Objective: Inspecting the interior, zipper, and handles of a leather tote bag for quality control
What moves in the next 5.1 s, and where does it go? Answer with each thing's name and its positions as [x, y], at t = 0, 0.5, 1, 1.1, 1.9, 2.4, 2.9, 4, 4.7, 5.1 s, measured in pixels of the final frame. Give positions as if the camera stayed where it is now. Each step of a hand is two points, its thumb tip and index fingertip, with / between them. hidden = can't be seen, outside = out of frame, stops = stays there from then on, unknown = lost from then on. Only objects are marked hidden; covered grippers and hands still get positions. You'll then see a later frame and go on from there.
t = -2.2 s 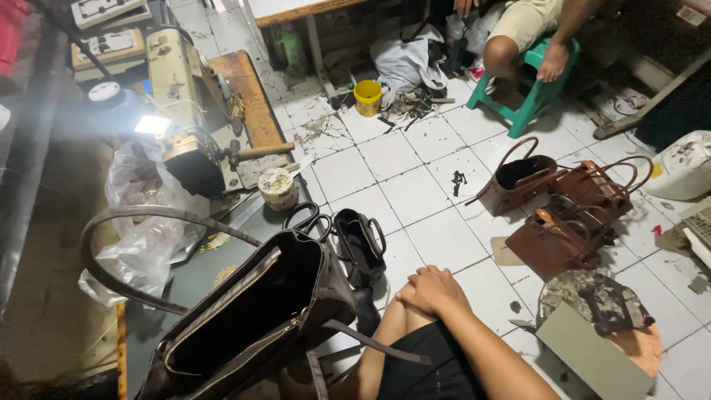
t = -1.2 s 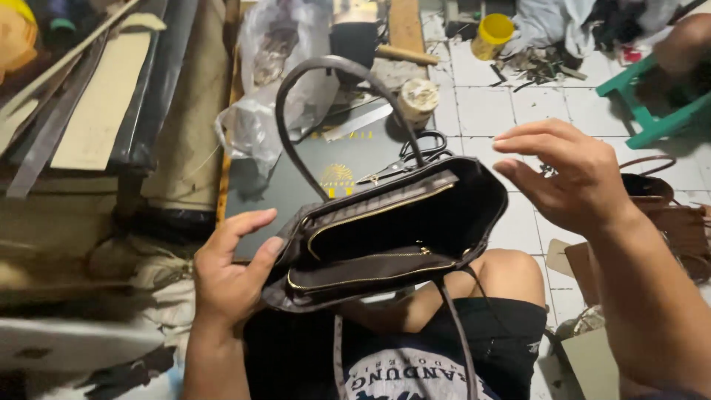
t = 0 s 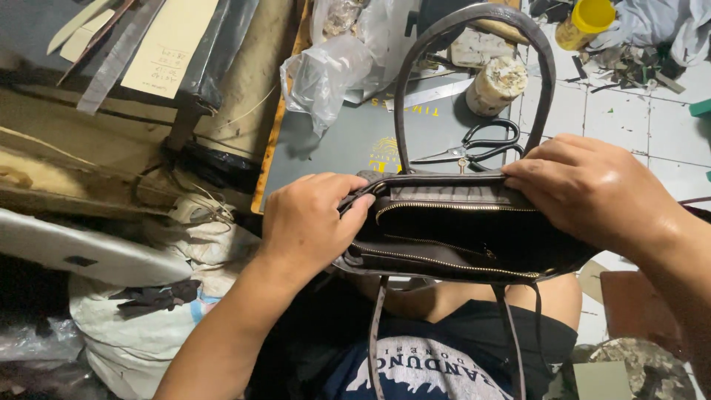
dark brown leather tote bag with gold zipper: [455, 229] [455, 231] [453, 231] [455, 231] [462, 234] [459, 239] [446, 247] [421, 237] stops
left hand: [367, 198]/[362, 187] [369, 194]/[367, 188] [366, 198]/[366, 189] [364, 204]/[368, 196] [365, 194]/[367, 192] [365, 191]/[366, 188] [362, 198]/[362, 195] [417, 195]/[422, 177] [431, 182]/[428, 190] [456, 185]/[441, 186]
right hand: [514, 178]/[510, 174] [520, 179]/[512, 172] [515, 177]/[511, 172] [516, 177]/[509, 170] [406, 188]/[422, 193] [395, 194]/[375, 173] [416, 183]/[421, 186] [459, 185]/[463, 185] [489, 187]/[493, 189] [493, 179]/[497, 183]

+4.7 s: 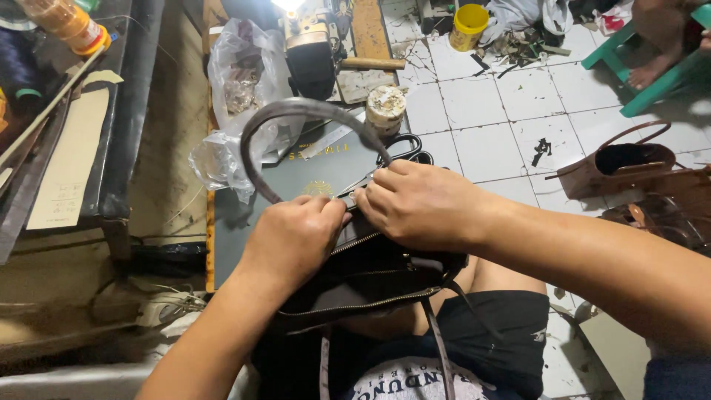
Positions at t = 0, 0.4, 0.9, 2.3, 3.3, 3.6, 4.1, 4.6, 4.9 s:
left hand: [332, 214]/[333, 221] [355, 209]/[344, 214] [370, 197]/[359, 199] [383, 194]/[370, 195] [389, 191]/[374, 195] stops
right hand: [371, 204]/[377, 204] [375, 195]/[382, 197] [394, 187]/[397, 185] [403, 182]/[403, 179] [416, 177]/[402, 164] [402, 176]/[404, 178] stops

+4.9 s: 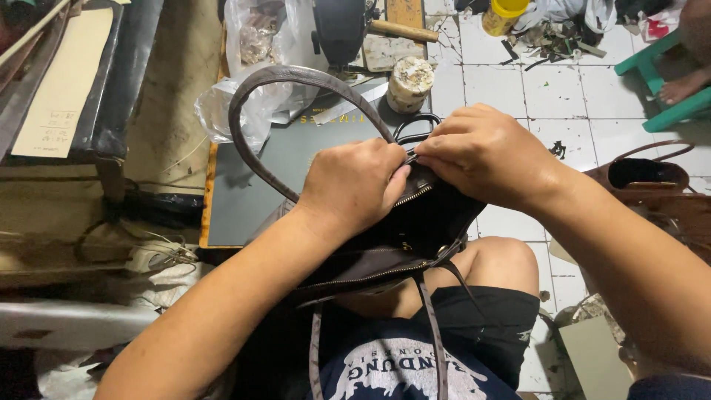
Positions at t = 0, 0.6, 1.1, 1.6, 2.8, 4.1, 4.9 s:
left hand: [404, 169]/[390, 170] [402, 166]/[389, 169] [403, 164]/[391, 170] [393, 172]/[386, 177] [368, 181]/[362, 187] [363, 176]/[348, 184] [361, 181]/[352, 170]
right hand: [424, 156]/[424, 156] [421, 154]/[425, 161] [424, 155]/[427, 160] [419, 156]/[420, 162] [404, 163]/[404, 165] [413, 161]/[410, 143] [487, 165]/[476, 153]

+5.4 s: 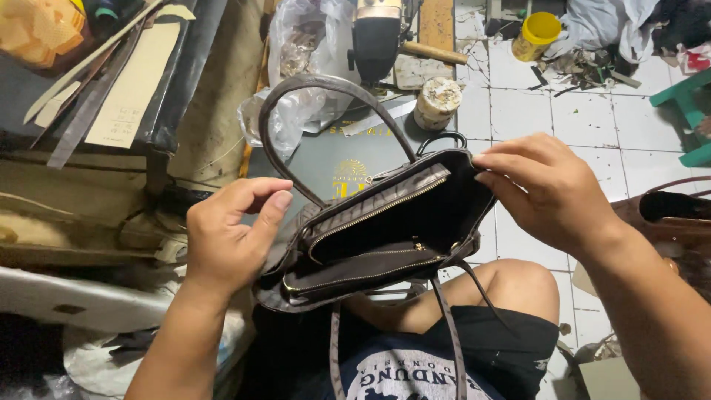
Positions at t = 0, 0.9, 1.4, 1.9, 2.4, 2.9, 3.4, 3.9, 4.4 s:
dark brown leather tote bag with gold zipper: [375, 233] [368, 245] [385, 245] [382, 246] [383, 235] [373, 235] stops
left hand: [283, 196]/[287, 187] [297, 248]/[293, 242] [302, 251]/[298, 244] [306, 251]/[299, 248] [297, 248]/[295, 243] [279, 198]/[257, 161] [293, 198]/[299, 183] stops
right hand: [483, 177]/[477, 161] [332, 208]/[355, 210] [343, 210]/[355, 214] [347, 213]/[356, 215] [507, 237]/[508, 219] [475, 267]/[491, 248] [443, 261]/[488, 268] [442, 258]/[482, 267] [466, 263]/[485, 267]

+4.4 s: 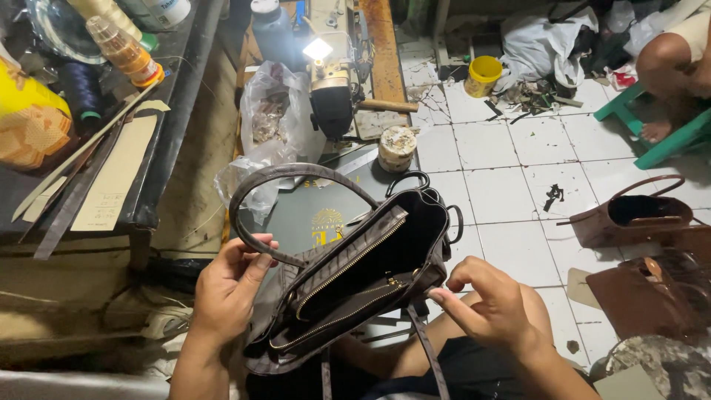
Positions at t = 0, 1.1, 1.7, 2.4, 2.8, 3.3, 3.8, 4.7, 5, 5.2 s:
dark brown leather tote bag with gold zipper: [349, 282] [343, 284] [343, 285] [368, 292] [373, 291] [382, 290] stops
left hand: [268, 256]/[270, 241] [265, 262]/[269, 246] [253, 265]/[253, 251] [278, 304]/[273, 289] [299, 322]/[293, 312] [307, 327]/[303, 309] [306, 330]/[304, 309] [306, 330]/[303, 311] [305, 332]/[303, 309] [300, 335]/[303, 309]
right hand: [434, 292]/[452, 294] [395, 317]/[389, 291] [407, 311]/[417, 296] [434, 264]/[441, 260] [429, 247]/[429, 239] [436, 254]/[423, 239] stops

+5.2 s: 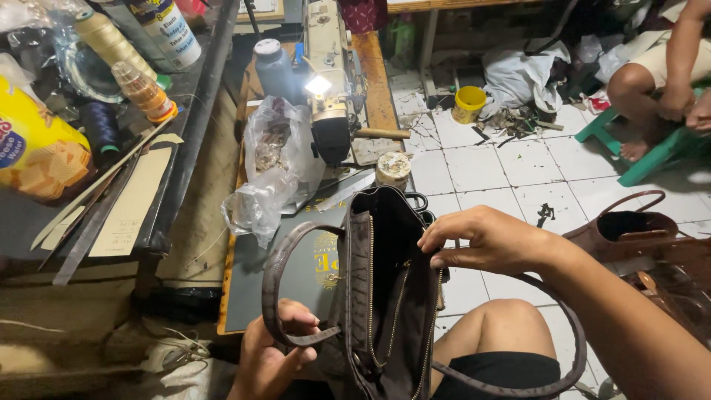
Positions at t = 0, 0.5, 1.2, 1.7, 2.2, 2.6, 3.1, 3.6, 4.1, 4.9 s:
left hand: [310, 348]/[311, 324] [252, 340]/[306, 324] [310, 273]/[310, 261] [326, 256]/[315, 226] [330, 256]/[312, 220] [325, 259]/[313, 228] [330, 262]/[317, 231] [334, 261]/[325, 233] [335, 265]/[320, 231] [343, 255]/[336, 235]
right hand: [435, 266]/[425, 254] [436, 268]/[427, 256] [476, 266]/[469, 255] [455, 277]/[457, 268] [432, 268]/[452, 273] [442, 278]/[459, 263] [440, 279]/[446, 268] [438, 278]/[448, 267] [436, 279]/[447, 270] [422, 283]/[451, 275]

